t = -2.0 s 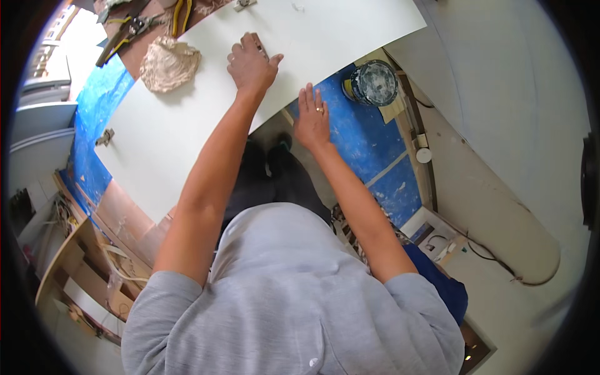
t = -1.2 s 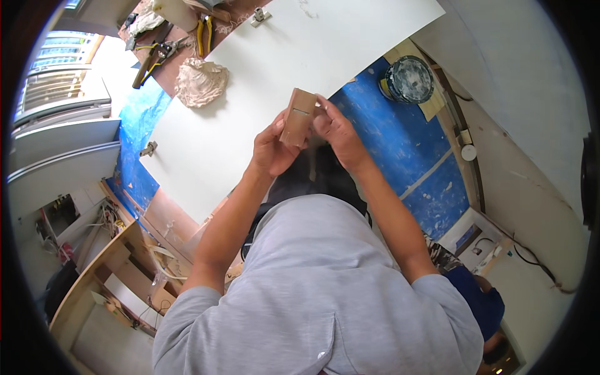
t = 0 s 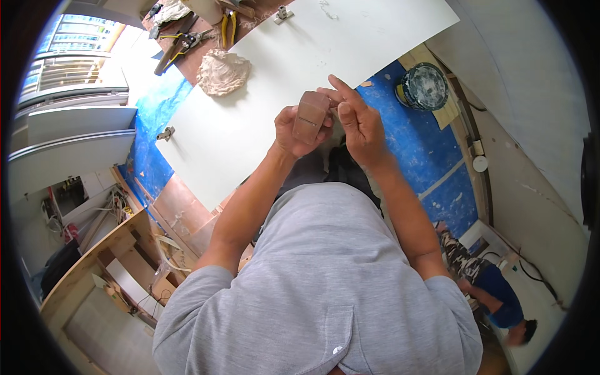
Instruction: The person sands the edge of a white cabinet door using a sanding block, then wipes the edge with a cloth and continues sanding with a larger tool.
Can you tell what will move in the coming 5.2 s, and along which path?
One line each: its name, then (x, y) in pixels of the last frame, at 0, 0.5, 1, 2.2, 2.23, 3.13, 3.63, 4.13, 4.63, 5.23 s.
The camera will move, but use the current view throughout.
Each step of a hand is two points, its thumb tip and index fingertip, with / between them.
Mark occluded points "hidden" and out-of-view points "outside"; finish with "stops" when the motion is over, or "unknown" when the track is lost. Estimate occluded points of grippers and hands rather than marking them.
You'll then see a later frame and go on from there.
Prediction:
small wooden hand plane: (310, 117) (325, 125) (314, 132) (371, 76) (372, 75) (350, 98) (349, 98) (347, 99) (350, 97) (375, 78)
left hand: (286, 108)/(321, 103) (325, 132)/(325, 113) (317, 145)/(312, 126) (370, 87)/(370, 64) (370, 87)/(370, 63) (347, 110)/(348, 87) (346, 110)/(351, 89) (343, 111)/(350, 90) (345, 109)/(353, 88) (367, 89)/(378, 69)
right hand: (333, 110)/(330, 84) (347, 108)/(350, 97) (374, 77)/(371, 78) (434, 34)/(430, 34) (436, 33)/(432, 33) (420, 44)/(413, 44) (438, 31)/(439, 33) (458, 15)/(460, 17) (462, 15)/(453, 17) (461, 15)/(451, 16)

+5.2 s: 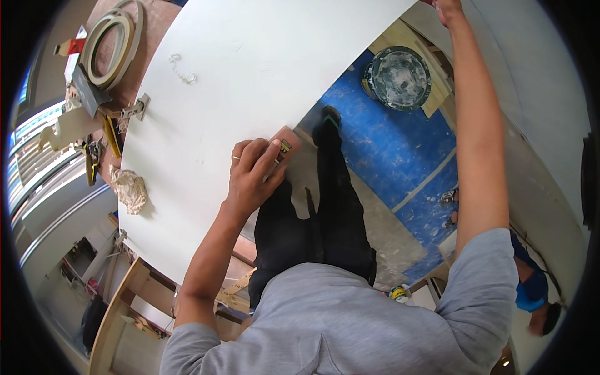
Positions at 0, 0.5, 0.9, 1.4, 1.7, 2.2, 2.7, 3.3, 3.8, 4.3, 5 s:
small wooden hand plane: (282, 150) (322, 101) (356, 60) (394, 20) (413, 3) outside outside outside (278, 43) (242, 143) (267, 212)
left hand: (277, 165)/(279, 142) (315, 119)/(323, 89) (350, 78)/(359, 49) (391, 35)/(397, 13) (409, 17)/outside (424, 5)/outside outside unknown
right hand: outside outside outside outside outside (467, 8)/outside (459, 7)/outside outside outside (379, 32)/(377, 31) (332, 81)/(327, 76)

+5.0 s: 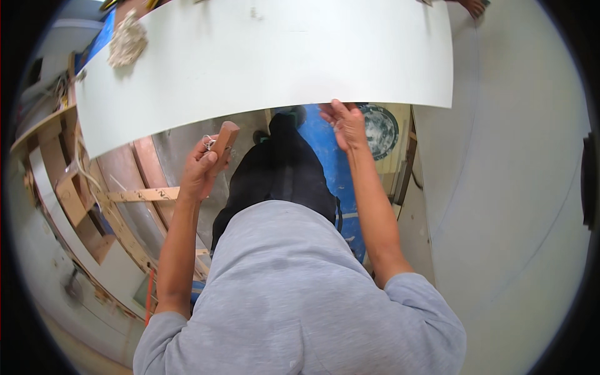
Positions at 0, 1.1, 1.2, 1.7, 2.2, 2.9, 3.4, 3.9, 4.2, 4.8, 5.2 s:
small wooden hand plane: (221, 146) (223, 169) (232, 189) (286, 229) (275, 207) (260, 177) (244, 202) (241, 205) (236, 196) (241, 168) (219, 144)
thin curly white shaving: hidden (288, 56) (317, 41) hidden hidden hidden hidden hidden hidden hidden hidden
left hand: (213, 153)/(222, 137) (235, 178)/(205, 172) (237, 191)/(224, 193) (284, 228)/(282, 231) (272, 208)/(270, 209) (252, 184)/(257, 170) (235, 204)/(239, 194) (234, 206)/(239, 199) (230, 194)/(234, 189) (237, 165)/(233, 165) (228, 135)/(211, 153)
right hand: (334, 100)/(333, 94) (237, 14)/(239, 41) (276, 24)/(279, 45) (275, 107)/(243, 96) (262, 106)/(231, 105) (212, 116)/(186, 118) (151, 137)/(132, 138) (127, 140)/(112, 144) (140, 139)/(125, 139) (169, 133)/(154, 134) (249, 107)/(224, 109)

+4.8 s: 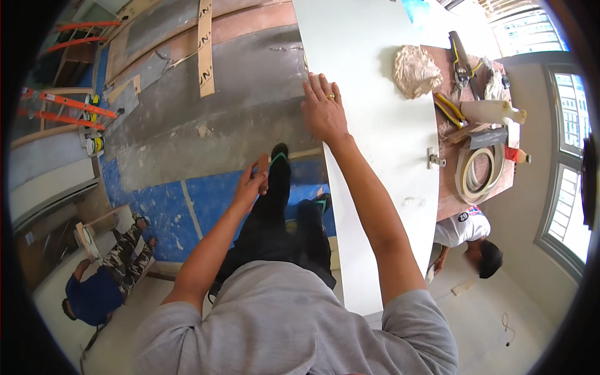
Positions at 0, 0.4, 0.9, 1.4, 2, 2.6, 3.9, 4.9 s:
small wooden hand plane: (261, 172) (295, 166) (320, 196) (326, 198) (329, 220) (329, 205) (326, 176) (311, 107)
left hand: (266, 172)/(260, 160) (306, 176)/(285, 156) (329, 207)/(314, 184) (338, 207)/(323, 185) (340, 230)/(323, 211) (339, 217)/(323, 198) (336, 184)/(322, 163) (323, 115)/(304, 95)
right hand: (306, 104)/(306, 84) (332, 195)/(331, 174) (346, 210)/(343, 200) (362, 149)/(362, 136) (361, 152)/(361, 137) (361, 153)/(360, 139) (360, 156)/(359, 142) (359, 158)/(360, 144)

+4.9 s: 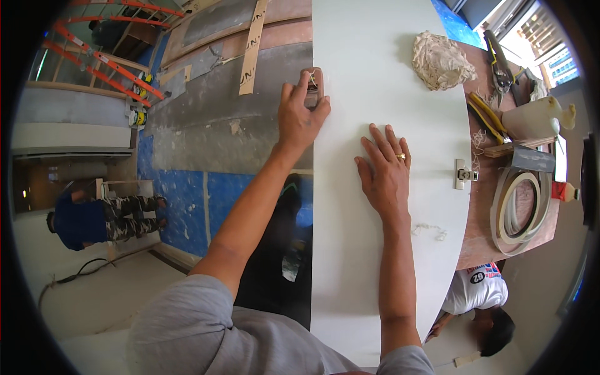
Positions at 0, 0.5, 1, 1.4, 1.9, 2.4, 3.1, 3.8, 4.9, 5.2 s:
small wooden hand plane: (311, 88) (312, 61) (283, 103) (262, 139) (294, 206) (310, 213) (311, 169) (310, 105) (268, 174) (282, 192)
left hand: (325, 100)/(305, 73) (326, 70)/(304, 50) outside (248, 130)/(263, 127) (302, 223)/(283, 192) (321, 229)/(300, 196) (321, 185)/(300, 153) (323, 117)/(299, 93) (262, 166)/(267, 167) (283, 191)/(285, 183)
right hand: (362, 158)/(365, 141) (362, 158)/(366, 142) (363, 158)/(366, 142) (353, 158)/(356, 137) (340, 159)/(340, 141) (344, 159)/(341, 144) (342, 163)/(339, 147) (341, 163)/(338, 147) (312, 216)/(315, 186) (317, 234)/(320, 205)

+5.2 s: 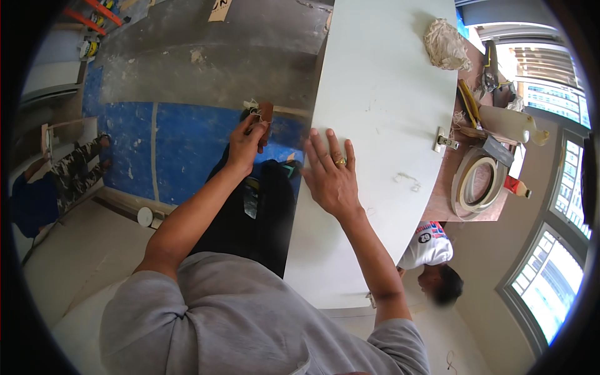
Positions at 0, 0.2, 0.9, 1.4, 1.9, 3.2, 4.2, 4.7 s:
small wooden hand plane: (261, 124) (263, 121) (247, 123) (256, 117) (273, 119) (267, 128) (234, 99) (244, 93)
left hand: (264, 123)/(263, 115) (266, 123)/(263, 115) (250, 129)/(242, 119) (260, 123)/(253, 112) (277, 128)/(267, 112) (275, 143)/(260, 118) (232, 105)/(236, 95) (217, 89)/(246, 90)
right hand: (303, 170)/(310, 141) (305, 147)/(314, 118) (319, 64)/(330, 39) (323, 65)/(331, 42) (301, 181)/(306, 154) (307, 132)/(313, 106) (534, 224)/(536, 203) (246, 109)/(272, 100)

